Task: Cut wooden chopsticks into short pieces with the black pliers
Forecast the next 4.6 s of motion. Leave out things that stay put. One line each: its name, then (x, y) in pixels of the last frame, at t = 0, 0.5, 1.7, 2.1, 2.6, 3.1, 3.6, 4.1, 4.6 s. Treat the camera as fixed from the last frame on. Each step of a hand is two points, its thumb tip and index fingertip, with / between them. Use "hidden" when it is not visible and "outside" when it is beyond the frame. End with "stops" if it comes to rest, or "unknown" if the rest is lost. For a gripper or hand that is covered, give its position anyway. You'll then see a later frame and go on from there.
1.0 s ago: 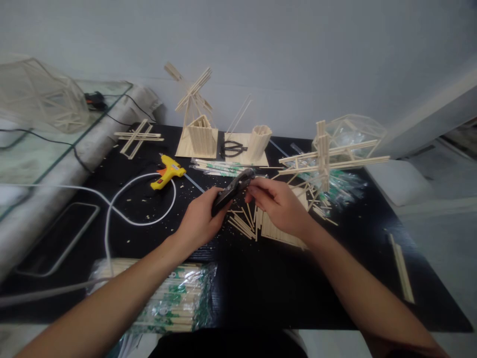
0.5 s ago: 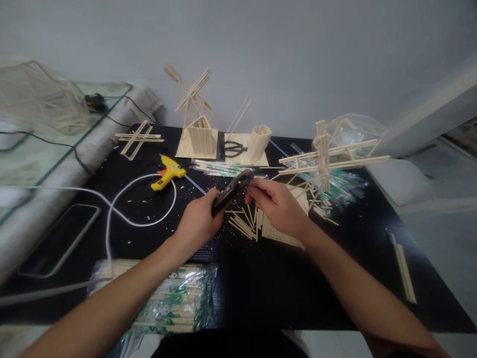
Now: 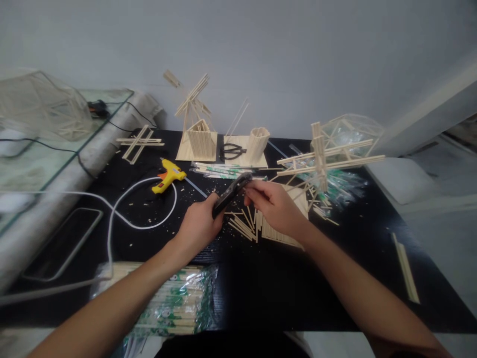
black pliers: (230, 194) (229, 195) (230, 195) (229, 194) (220, 183) (229, 194) (230, 194) (230, 196) (225, 191)
left hand: (223, 208)/(220, 211) (223, 206)/(222, 208) (222, 208)/(222, 211) (222, 207)/(223, 211) (230, 202)/(231, 207) (222, 206)/(222, 205) (222, 207)/(220, 208) (220, 210)/(217, 211) (225, 204)/(221, 210)
right hand: (246, 191)/(246, 203) (244, 192)/(245, 200) (244, 191)/(248, 206) (243, 191)/(245, 204) (245, 186)/(239, 194) (246, 188)/(245, 198) (247, 189)/(246, 200) (246, 190)/(248, 204) (244, 191)/(241, 196)

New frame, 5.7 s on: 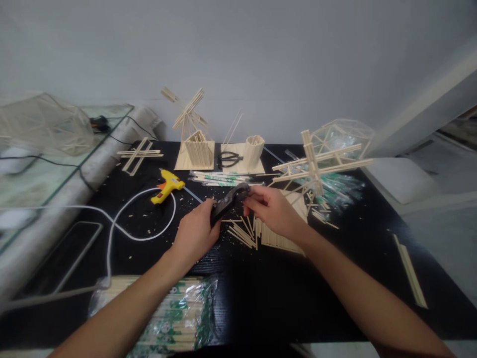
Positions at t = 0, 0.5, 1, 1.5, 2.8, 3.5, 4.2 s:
black pliers: (229, 202) (221, 198) (203, 188) (171, 180) (196, 183) (224, 211) (225, 215)
wooden chopstick: (255, 198) (250, 200) (222, 219) (209, 201) (221, 213) (236, 192) (239, 191)
short chopstick piece: hidden hidden (234, 221) (228, 221) (229, 237) (238, 220) (239, 219)
left hand: (218, 216)/(215, 214) (223, 210)/(218, 220) (221, 203)/(223, 210) (205, 192)/(202, 190) (218, 199)/(214, 202) (235, 232)/(235, 211) (234, 232)/(236, 210)
right hand: (242, 200)/(243, 206) (241, 199)/(237, 198) (247, 186)/(253, 190) (231, 220)/(238, 222) (221, 238)/(222, 233) (232, 212)/(230, 210) (233, 210)/(234, 211)

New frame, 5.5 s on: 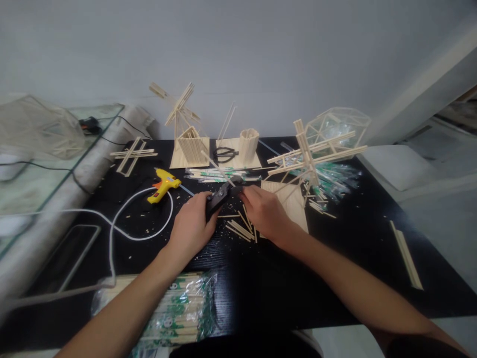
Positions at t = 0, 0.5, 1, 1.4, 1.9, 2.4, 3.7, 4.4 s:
black pliers: (222, 196) (224, 199) (224, 201) (224, 198) (217, 198) (222, 201) (187, 181) (175, 178)
wooden chopstick: (229, 180) (226, 182) (225, 183) (224, 181) (215, 175) (222, 177) (215, 200) (217, 189)
left hand: (217, 206)/(213, 197) (220, 210)/(216, 205) (212, 214)/(210, 212) (213, 212)/(211, 209) (215, 204)/(207, 203) (221, 205)/(208, 220) (212, 194)/(208, 199) (202, 188)/(200, 194)
right hand: (244, 193)/(239, 200) (247, 195)/(239, 203) (242, 197)/(238, 206) (241, 196)/(239, 203) (247, 203)/(244, 204) (246, 186)/(241, 196) (227, 216)/(233, 217) (234, 192)/(236, 194)

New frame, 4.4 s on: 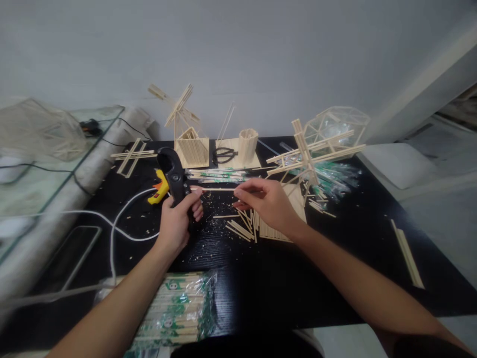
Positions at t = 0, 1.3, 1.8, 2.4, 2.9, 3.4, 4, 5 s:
black pliers: (174, 179) (213, 192) (213, 200) (226, 215) (227, 215) (211, 190) (223, 198) (222, 199)
wooden chopstick: (216, 189) (226, 219) (231, 206) (233, 191) (232, 191) (238, 186) (228, 189) (227, 189)
short chopstick piece: hidden (231, 230) (233, 216) (234, 199) (234, 199) (242, 194) hidden hidden
left hand: (202, 189)/(199, 194) (221, 205)/(217, 211) (227, 215)/(221, 211) (234, 227)/(230, 210) (232, 226)/(229, 208) (213, 200)/(207, 192) (219, 209)/(217, 199) (210, 214)/(211, 211)
right hand: (233, 192)/(236, 195) (221, 224)/(224, 223) (226, 208)/(230, 211) (230, 210)/(233, 203) (231, 214)/(233, 206) (239, 193)/(239, 196) (244, 198)/(238, 206) (239, 198)/(238, 206)

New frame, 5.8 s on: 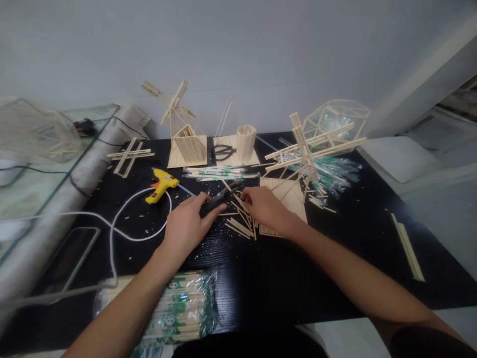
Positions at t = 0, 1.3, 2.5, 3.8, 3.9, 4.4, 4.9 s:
wooden chopstick: (227, 186) (245, 193) (312, 205) hidden hidden hidden hidden
wooden chopstick: hidden hidden hidden hidden hidden (298, 216) (319, 258)
left hand: (221, 206)/(209, 206) (218, 197)/(205, 218) (221, 199)/(210, 222) (224, 203)/(213, 215) stops
right hand: (244, 202)/(241, 204) (241, 193)/(244, 199) (313, 210)/(318, 207) (249, 209)/(247, 209) (254, 211)/(252, 210) (292, 217)/(288, 211) (308, 248)/(297, 235)

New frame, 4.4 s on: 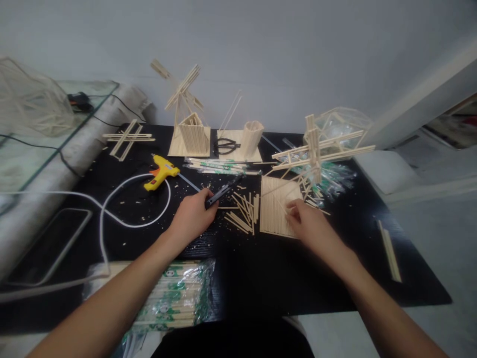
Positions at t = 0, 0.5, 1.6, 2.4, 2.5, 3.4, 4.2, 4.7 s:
black pliers: (223, 191) (223, 189) (216, 182) (226, 190) (226, 190) (225, 192) (227, 188) (230, 184)
wooden chopstick: (295, 215) (317, 255) (252, 188) (260, 187) (260, 187) (257, 189) (259, 187) (263, 182)
left hand: (216, 202)/(214, 205) (217, 199)/(213, 205) (216, 191)/(214, 193) (222, 200)/(217, 202) (223, 200)/(217, 202) (220, 203)/(215, 208) (223, 198)/(217, 205) (226, 196)/(224, 192)
right hand: (289, 216)/(285, 210) (307, 244)/(297, 232) (242, 187)/(234, 194) (239, 188)/(240, 191) (239, 187)/(240, 191) (237, 188)/(240, 196) (237, 186)/(243, 199) (244, 179)/(248, 192)

